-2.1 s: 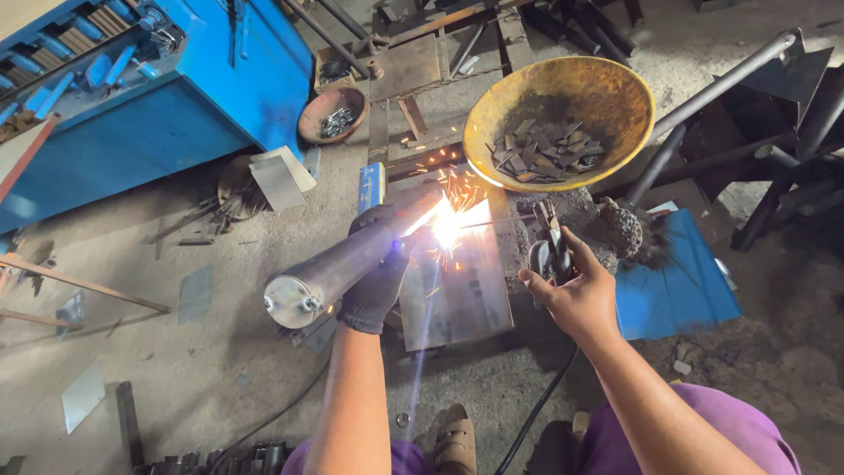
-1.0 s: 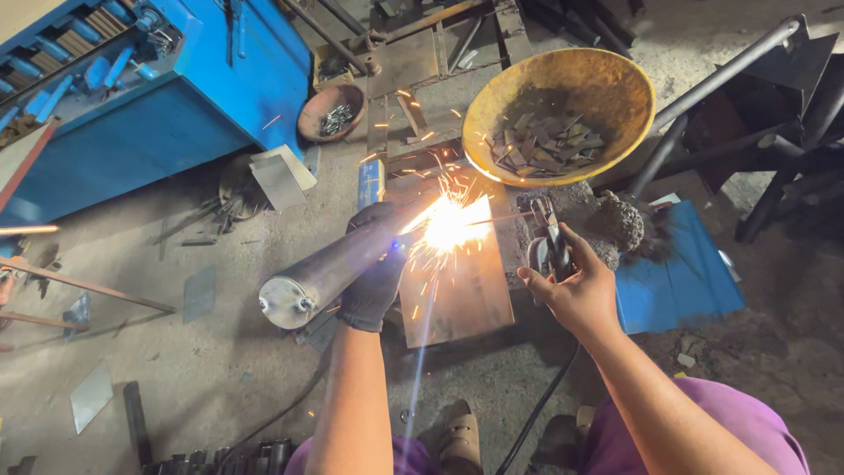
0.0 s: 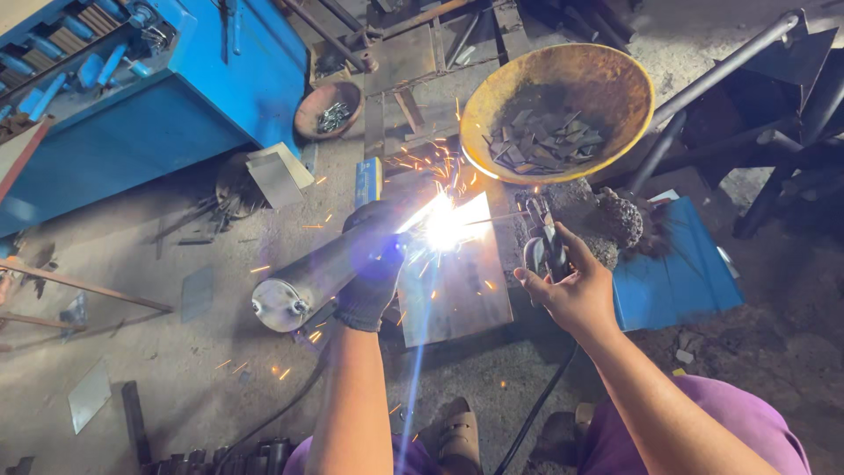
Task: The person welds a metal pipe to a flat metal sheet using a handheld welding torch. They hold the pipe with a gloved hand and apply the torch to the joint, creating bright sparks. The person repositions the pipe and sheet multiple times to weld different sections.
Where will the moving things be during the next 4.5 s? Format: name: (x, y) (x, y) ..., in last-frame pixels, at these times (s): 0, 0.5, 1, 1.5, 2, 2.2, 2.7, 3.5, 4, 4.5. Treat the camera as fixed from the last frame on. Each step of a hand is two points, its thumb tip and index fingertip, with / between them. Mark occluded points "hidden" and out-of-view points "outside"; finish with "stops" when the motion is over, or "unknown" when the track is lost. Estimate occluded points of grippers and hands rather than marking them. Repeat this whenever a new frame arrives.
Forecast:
welding electrode holder with rod: (545, 243) (545, 248) (554, 245) (549, 247) (548, 248) (549, 248) (553, 251) (563, 246) (547, 248) (577, 249)
left hand: (401, 243)/(398, 231) (402, 244)/(396, 228) (410, 240)/(389, 213) (415, 239)/(396, 211) stops
right hand: (520, 274)/(557, 226) (518, 277)/(555, 225) (523, 271)/(565, 223) (522, 277)/(561, 228) (520, 279)/(558, 230) (523, 280)/(549, 235) (524, 281)/(564, 232) (529, 274)/(570, 228) (519, 282)/(558, 233) (550, 249)/(579, 224)

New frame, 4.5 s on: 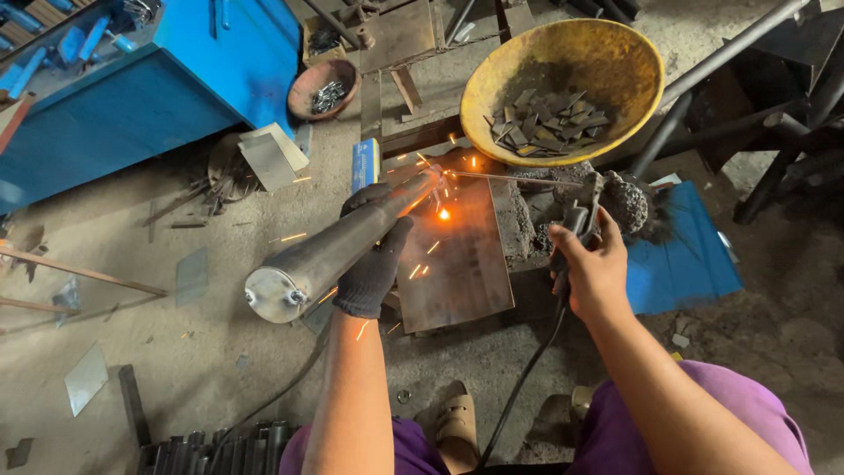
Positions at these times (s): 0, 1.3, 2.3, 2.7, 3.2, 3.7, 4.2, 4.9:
steel pipe with capped end: (339, 245) (341, 246) (425, 192) (485, 151) (540, 121) (517, 135) (514, 141) (506, 144)
curved metal sheet: (454, 256) (454, 256) (455, 241) (446, 244) (432, 249) (431, 254) stops
welding electrode holder with rod: (578, 231) (554, 247) (576, 221) (484, 289) (411, 311) (405, 308) (406, 305) (400, 312)
left hand: (410, 224)/(392, 193) (411, 225)/(393, 202) (409, 275)/(394, 263) (437, 316)/(439, 330) (434, 325)/(435, 331) (435, 332)/(438, 333) (436, 335)/(435, 335) (433, 335)/(433, 337)
right hand: (550, 231)/(580, 206) (542, 237)/(547, 243) (565, 236)/(574, 197) (495, 307)/(487, 261) (428, 325)/(409, 297) (422, 323)/(404, 295) (419, 318)/(405, 290) (416, 328)/(400, 301)

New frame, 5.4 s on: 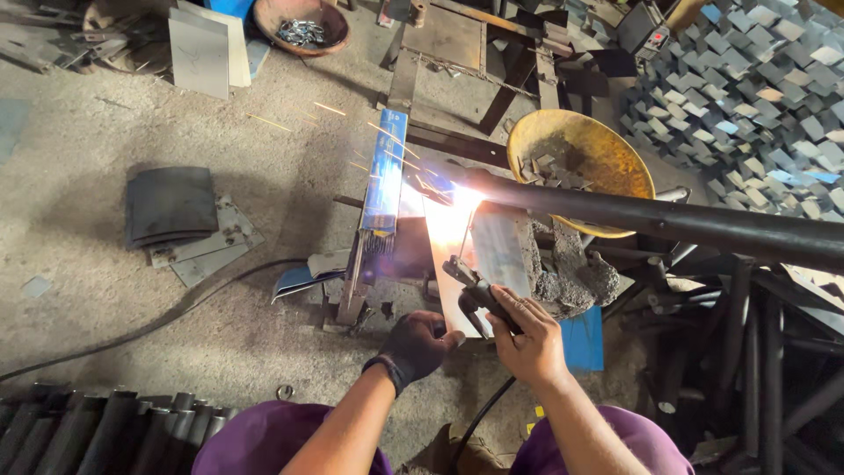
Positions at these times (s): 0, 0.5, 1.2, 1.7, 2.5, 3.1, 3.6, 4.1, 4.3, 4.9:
left hand: (462, 336)/(452, 334) (461, 339)/(443, 343) (461, 339)/(443, 341) (461, 338)/(448, 337) (460, 339)/(441, 343) (458, 338)/(439, 343) (457, 337)/(445, 340) (458, 340)/(437, 343) stops

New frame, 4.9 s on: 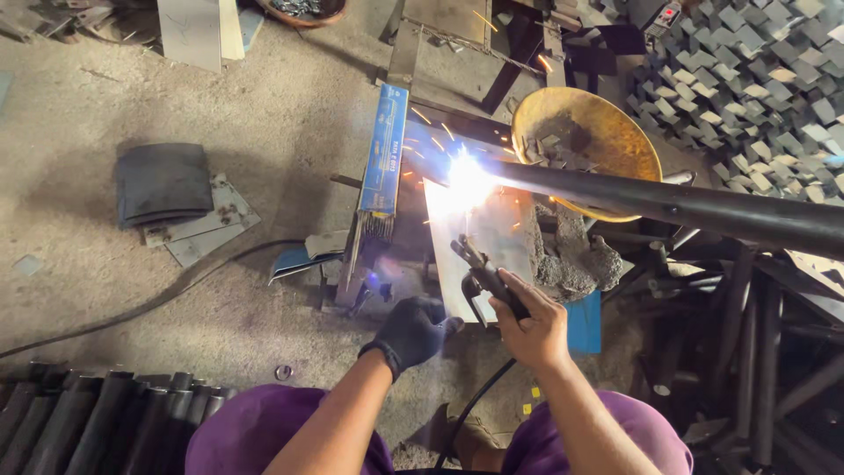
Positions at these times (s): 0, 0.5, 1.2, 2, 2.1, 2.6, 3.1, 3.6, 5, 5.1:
steel pipe with capped end: (646, 201) (646, 196) (645, 197) (665, 204) (663, 205) (661, 211) (659, 210) (654, 210) (627, 220) (600, 225)
welding electrode holder with rod: (488, 278) (516, 259) (480, 273) (485, 274) (483, 274) (485, 275) (485, 274) (483, 275) (498, 298) (521, 296)
left hand: (462, 322)/(442, 328) (462, 323)/(437, 327) (462, 323)/(439, 327) (459, 323)/(452, 312) (459, 323)/(447, 315) (462, 322)/(449, 315) (459, 321)/(449, 314) (458, 324)/(443, 320) (446, 320)/(425, 328) (445, 318)/(428, 332)
right hand: (495, 300)/(505, 271) (514, 286)/(529, 257) (486, 299)/(500, 268) (488, 297)/(501, 266) (488, 299)/(499, 269) (489, 300)/(501, 270) (490, 300)/(502, 268) (488, 302)/(500, 271) (504, 319)/(513, 289) (527, 320)/(536, 288)

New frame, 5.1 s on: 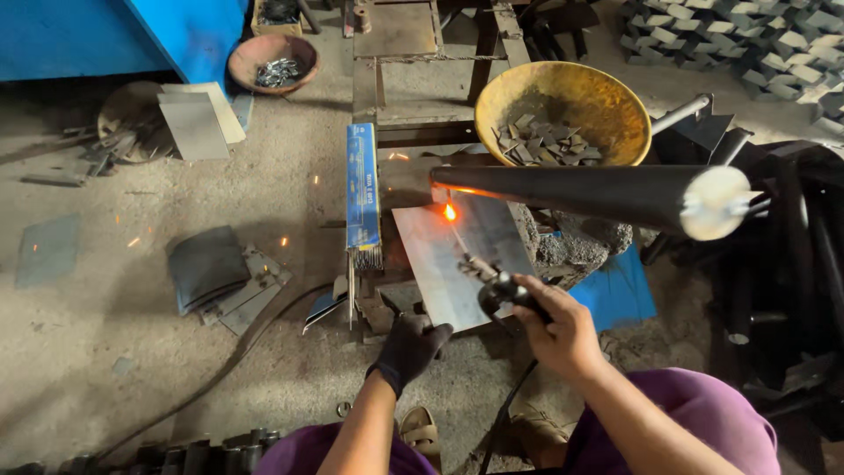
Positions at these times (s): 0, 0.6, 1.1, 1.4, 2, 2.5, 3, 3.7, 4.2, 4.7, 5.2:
steel pipe with capped end: (580, 191) (464, 216) (406, 228) (375, 236) (383, 234) (423, 217) (602, 196) (492, 52) (340, 191) (304, 270) (305, 286)
curved metal sheet: (463, 260) (479, 262) (482, 260) (474, 259) (477, 259) (484, 257) (577, 256) (636, 207) (552, 139) (484, 140) (512, 148)
welding electrode holder with rod: (508, 290) (617, 242) (589, 237) (593, 236) (593, 233) (615, 227) (666, 231) (772, 237) (632, 278) (604, 284) (577, 282)
left hand: (449, 329)/(439, 346) (441, 324)/(438, 336) (441, 326)/(435, 341) (426, 329)/(421, 344) (430, 327)/(430, 331) (442, 320)/(437, 337) (553, 246)/(539, 187) (538, 44)/(508, 31) (389, 179)/(368, 171) (324, 257)/(303, 249) (354, 266)/(333, 255)
right hand: (520, 312)/(521, 279) (599, 254)/(624, 228) (564, 260)/(598, 220) (567, 260)/(599, 218) (569, 258)/(599, 216) (586, 247)/(623, 214) (659, 228)/(661, 213) (737, 260)/(784, 225) (606, 320)/(648, 261) (578, 321)/(619, 263) (556, 317)/(591, 259)

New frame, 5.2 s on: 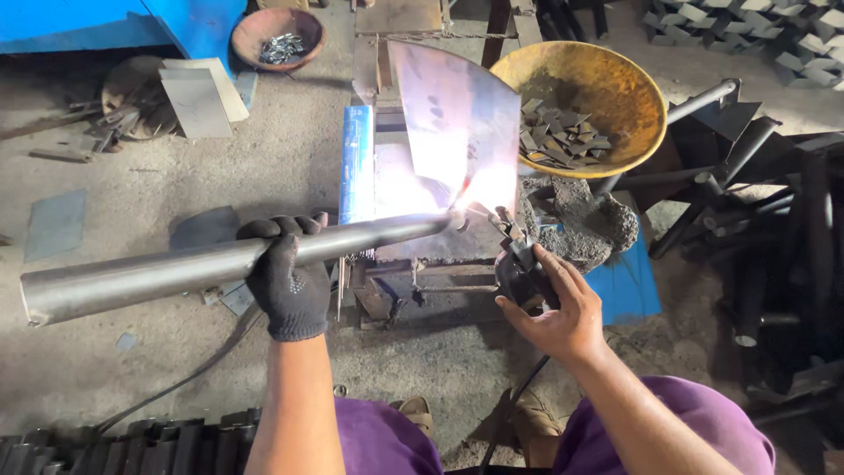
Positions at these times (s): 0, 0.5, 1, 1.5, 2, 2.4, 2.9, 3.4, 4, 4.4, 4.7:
steel pipe with capped end: (244, 259) (243, 266) (243, 269) (245, 273) (246, 274) (246, 276) (253, 274) (265, 257) (278, 227) (286, 222) (294, 214)
curved metal sheet: (455, 128) (478, 134) (477, 131) (472, 130) (472, 130) (467, 129) (460, 129) (456, 122) (448, 107) (443, 103) (441, 102)
left hand: (293, 241)/(272, 230) (317, 228)/(291, 229) (324, 227)/(301, 232) (325, 231)/(304, 230) (329, 234)/(308, 230) (325, 232)/(303, 230) (325, 228)/(307, 229) (332, 214)/(323, 216) (348, 191)/(332, 200) (356, 186)/(343, 198) (362, 180)/(347, 191)
right hand: (503, 301)/(538, 244) (499, 299)/(537, 245) (498, 301)/(534, 246) (498, 301)/(535, 247) (501, 300)/(533, 249) (500, 301)/(537, 248) (502, 300)/(539, 247) (504, 300)/(540, 248) (504, 304)/(540, 257) stops

